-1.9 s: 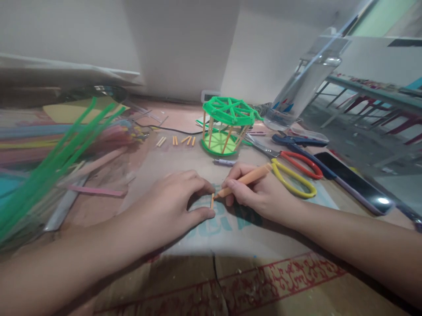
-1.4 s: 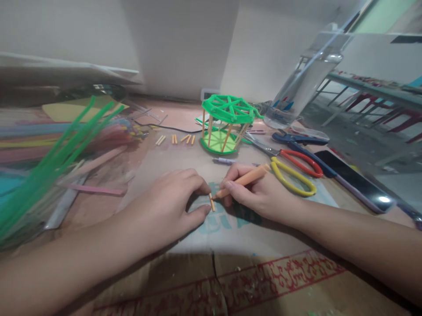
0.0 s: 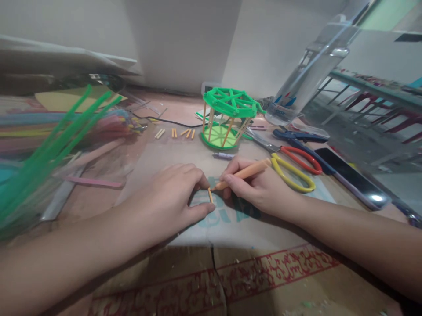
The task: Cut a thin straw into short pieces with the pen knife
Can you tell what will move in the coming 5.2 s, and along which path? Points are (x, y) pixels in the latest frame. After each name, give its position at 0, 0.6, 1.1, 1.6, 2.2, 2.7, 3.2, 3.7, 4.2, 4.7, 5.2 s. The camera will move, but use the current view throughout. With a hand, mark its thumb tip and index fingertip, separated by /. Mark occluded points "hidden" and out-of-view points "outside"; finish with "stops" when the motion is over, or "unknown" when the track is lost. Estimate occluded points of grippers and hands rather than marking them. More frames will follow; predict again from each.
orange pen knife: (243, 175) (245, 184) (244, 183) (243, 185) (243, 185) (244, 184) (243, 180) (242, 178) (242, 181) (240, 175) (241, 178)
left hand: (211, 204)/(205, 193) (210, 205)/(202, 194) (209, 188)/(204, 195) (210, 188)/(203, 195) (209, 188)/(203, 195) (209, 189)/(203, 195) (208, 188)/(202, 195) (209, 187)/(202, 194) (210, 202)/(202, 193) stops
right hand: (217, 180)/(226, 184) (215, 193)/(229, 196) (216, 192)/(229, 195) (214, 195)/(228, 198) (217, 193)/(228, 198) (220, 192)/(229, 197) (219, 185)/(228, 191) (217, 185)/(227, 188) (215, 191)/(226, 191) (217, 180)/(223, 184) (215, 184)/(226, 188)

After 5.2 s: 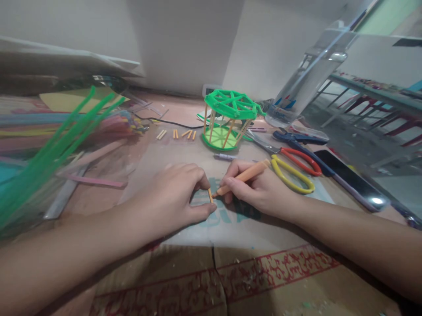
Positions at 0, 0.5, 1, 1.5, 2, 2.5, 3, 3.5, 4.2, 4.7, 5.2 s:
orange pen knife: (242, 178) (242, 179) (240, 178) (239, 175) (240, 181) (240, 180) (241, 184) (240, 189) (241, 188) (240, 185) (242, 182)
short orange straw piece: (210, 196) (210, 196) (209, 197) (208, 197) (208, 196) (207, 202) (207, 202) (207, 202) (206, 202) stops
left hand: (210, 204)/(204, 193) (209, 204)/(202, 195) (208, 205)/(201, 196) (208, 204)/(201, 197) (208, 204)/(199, 196) (209, 188)/(200, 196) (209, 189)/(199, 197) (209, 189)/(199, 196) (208, 189)/(198, 196) (208, 189)/(198, 196) (204, 213)/(202, 197)
right hand: (216, 184)/(227, 188) (215, 187)/(227, 189) (214, 187)/(226, 188) (216, 182)/(223, 183) (214, 190)/(226, 191) (215, 190)/(225, 192) (215, 197)/(223, 197) (214, 205)/(224, 202) (215, 204)/(222, 201) (215, 198)/(223, 198) (216, 192)/(225, 193)

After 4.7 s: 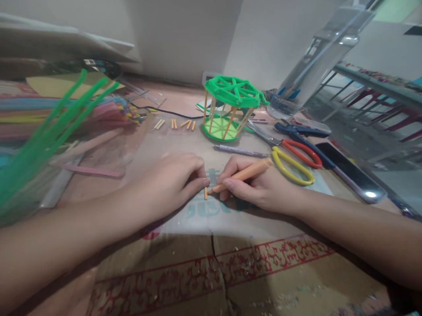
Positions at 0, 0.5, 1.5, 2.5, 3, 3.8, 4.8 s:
orange pen knife: (241, 176) (242, 172) (243, 166) (242, 168) (247, 162) (253, 158) (249, 165)
short orange straw piece: (206, 193) (203, 192) (211, 189) (208, 189) (212, 186) (222, 178) (213, 185)
left hand: (207, 180)/(197, 187) (204, 203)/(201, 188) (210, 197)/(209, 189) (207, 197)/(200, 190) (215, 193)/(209, 184) (219, 186)/(224, 166) (213, 193)/(209, 182)
right hand: (215, 188)/(223, 188) (216, 182)/(225, 183) (220, 169)/(228, 174) (216, 174)/(226, 177) (223, 161)/(232, 170) (227, 174)/(241, 166) (226, 164)/(237, 170)

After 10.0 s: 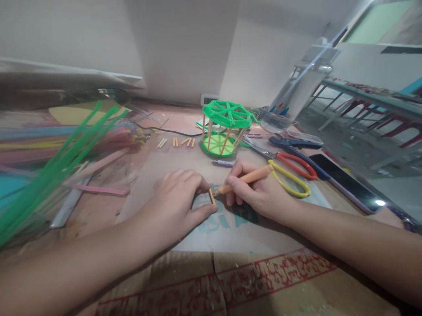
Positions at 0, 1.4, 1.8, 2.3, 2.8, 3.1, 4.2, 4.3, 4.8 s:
orange pen knife: (243, 181) (249, 173) (241, 178) (238, 181) (247, 185) (245, 187) (246, 188) (245, 186) (244, 184)
short orange straw piece: (212, 197) (222, 198) (221, 199) (219, 201) (213, 199) stops
left hand: (211, 205)/(204, 197) (221, 205)/(224, 189) (218, 207)/(219, 192) (214, 207)/(215, 195) (212, 206)/(207, 199) stops
right hand: (218, 180)/(232, 188) (224, 184)/(229, 179) (218, 198)/(227, 183) (214, 200)/(223, 187) (226, 180)/(226, 187) (221, 188)/(233, 191) (219, 189)/(234, 192) (220, 187)/(234, 191) (218, 185)/(233, 189)

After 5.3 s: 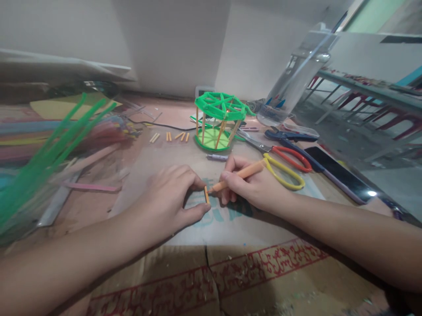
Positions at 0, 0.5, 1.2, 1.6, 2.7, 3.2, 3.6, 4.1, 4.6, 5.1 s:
orange pen knife: (237, 176) (238, 177) (237, 174) (241, 173) (257, 161) (251, 171) (247, 180) (244, 186) stops
short orange straw piece: (207, 196) (207, 195) (207, 195) (207, 194) (210, 187) (210, 189) (208, 189) (207, 192) stops
left hand: (205, 203)/(201, 194) (205, 202)/(200, 194) (204, 203)/(200, 193) (206, 200)/(204, 192) (207, 196)/(206, 183) (208, 198)/(206, 186) (207, 197)/(202, 187) (205, 199)/(200, 190) stops
right hand: (211, 174)/(226, 181) (210, 175)/(226, 180) (214, 172)/(227, 179) (219, 165)/(231, 175) (239, 153)/(223, 159) (218, 174)/(228, 179) (215, 186)/(226, 189) (215, 194)/(224, 198) stops

